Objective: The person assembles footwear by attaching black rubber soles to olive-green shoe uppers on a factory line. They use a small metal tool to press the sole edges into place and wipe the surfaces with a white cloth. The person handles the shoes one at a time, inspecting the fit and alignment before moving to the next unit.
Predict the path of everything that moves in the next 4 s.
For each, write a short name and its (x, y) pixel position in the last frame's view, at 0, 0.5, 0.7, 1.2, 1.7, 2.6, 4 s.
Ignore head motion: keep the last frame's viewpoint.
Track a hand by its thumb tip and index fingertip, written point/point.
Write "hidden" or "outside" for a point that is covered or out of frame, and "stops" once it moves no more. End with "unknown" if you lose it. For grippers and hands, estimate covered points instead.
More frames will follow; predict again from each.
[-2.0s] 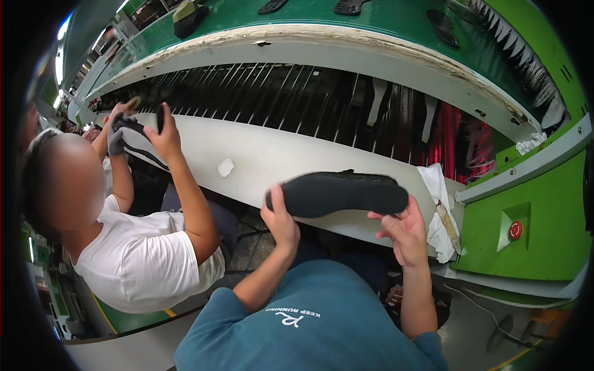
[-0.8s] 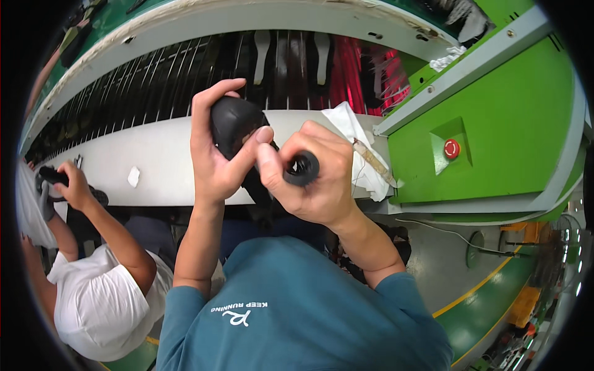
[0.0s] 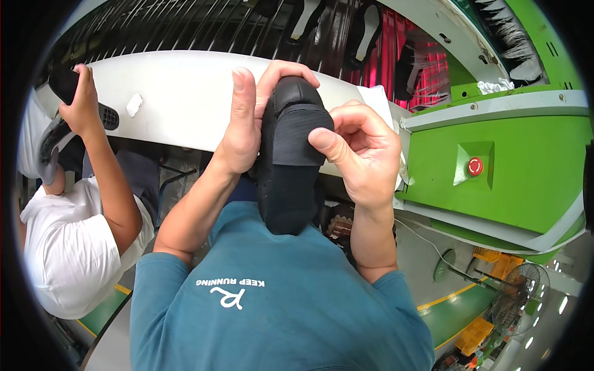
black rubber sole: (292, 167) (296, 173) (296, 178) (290, 196) (290, 206) (265, 134) (267, 153)
black shoe upper on olive-green last: (290, 97) (293, 100) (302, 108) (293, 126) (277, 134) (268, 111) (271, 127)
left hand: (226, 66)/(313, 85) (222, 75)/(313, 92) (266, 110)/(313, 89) (291, 165)/(296, 101) (266, 177)/(276, 100) (227, 131)/(221, 103) (248, 146)/(221, 123)
right hand: (312, 136)/(324, 126) (312, 142)/(326, 135) (310, 149)/(324, 142) (291, 174)/(319, 163) (277, 177)/(300, 166) (269, 132)/(278, 117) (287, 144)/(300, 128)

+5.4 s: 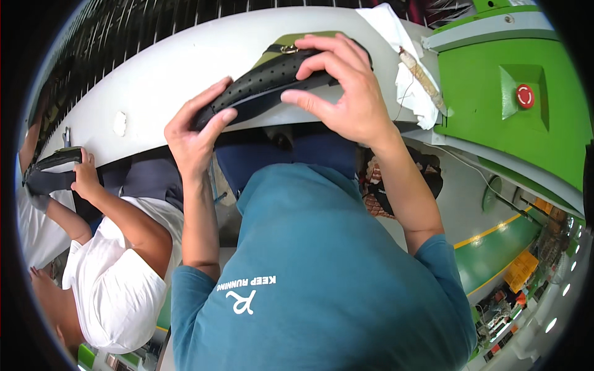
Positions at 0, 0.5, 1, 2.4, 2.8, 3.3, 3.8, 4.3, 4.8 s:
black rubber sole: (274, 98) (274, 97) (289, 87) (313, 85) (312, 79) (269, 82) (267, 104) (270, 97) (269, 104)
black shoe upper on olive-green last: (277, 71) (272, 70) (288, 64) (296, 69) (298, 61) (254, 64) (260, 82) stops
left hand: (233, 113)/(221, 88) (239, 103)/(228, 92) (268, 88)/(251, 75) (285, 93)/(248, 85) (279, 85)/(247, 73) (248, 125)/(223, 105) (253, 132)/(225, 74) (248, 121)/(226, 78) (243, 128)/(219, 93)
right hand: (293, 98)/(309, 76) (281, 89)/(305, 79) (310, 83)/(328, 75) (338, 84)/(356, 69) (337, 75)/(358, 57) (295, 80)/(282, 33) (262, 114)/(268, 43) (270, 109)/(271, 43) (292, 100)/(309, 46)

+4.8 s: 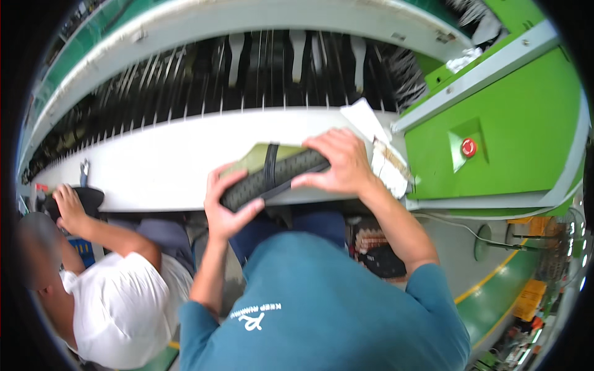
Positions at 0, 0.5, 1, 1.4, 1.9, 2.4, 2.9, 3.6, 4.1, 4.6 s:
black rubber sole: (283, 186) hidden (106, 7) (88, 26) (88, 26) (88, 26) (88, 26) hidden hidden hidden
black shoe upper on olive-green last: (274, 169) hidden hidden (109, 3) (109, 3) (109, 3) (109, 3) hidden hidden hidden
black rubber sole: hidden outside outside outside outside outside (297, 140) (291, 133) (308, 132) (320, 145)
black shoe upper on olive-green last: hidden hidden hidden hidden hidden hidden hidden (184, 66) (170, 96) (248, 138)
right hand: (297, 184)/(310, 145) outside outside outside outside outside (292, 155)/(283, 149) (277, 151)/(284, 156) (297, 132)/(293, 152) (323, 138)/(312, 145)

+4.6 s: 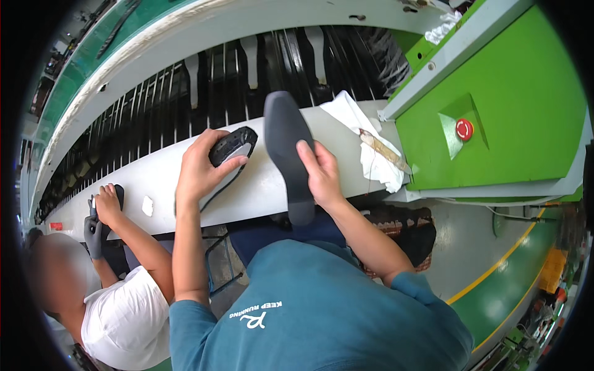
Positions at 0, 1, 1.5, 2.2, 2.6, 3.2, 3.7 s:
black rubber sole: (291, 156) (290, 190) (285, 180) stops
black shoe upper on olive-green last: (227, 156) (227, 188) (235, 186) (235, 183) (244, 183) (249, 176) (255, 157)
small metal tool with tape-wrapped handle: (384, 152) (384, 152) (384, 152) (398, 137) (474, 172) (321, 155) (288, 40)
left hand: (244, 161)/(226, 137) (210, 183)/(221, 142) (202, 179)/(217, 134) (216, 168)/(226, 128) (235, 172)/(238, 128) (270, 169)/(254, 135) (273, 152)/(261, 121)
right hand: (301, 143)/(293, 152) (326, 202)/(308, 176) (328, 139)/(338, 122) (396, 143)/(399, 130) (565, 181)/(517, 160) (534, 145)/(362, 163) (474, 5)/(266, 74)

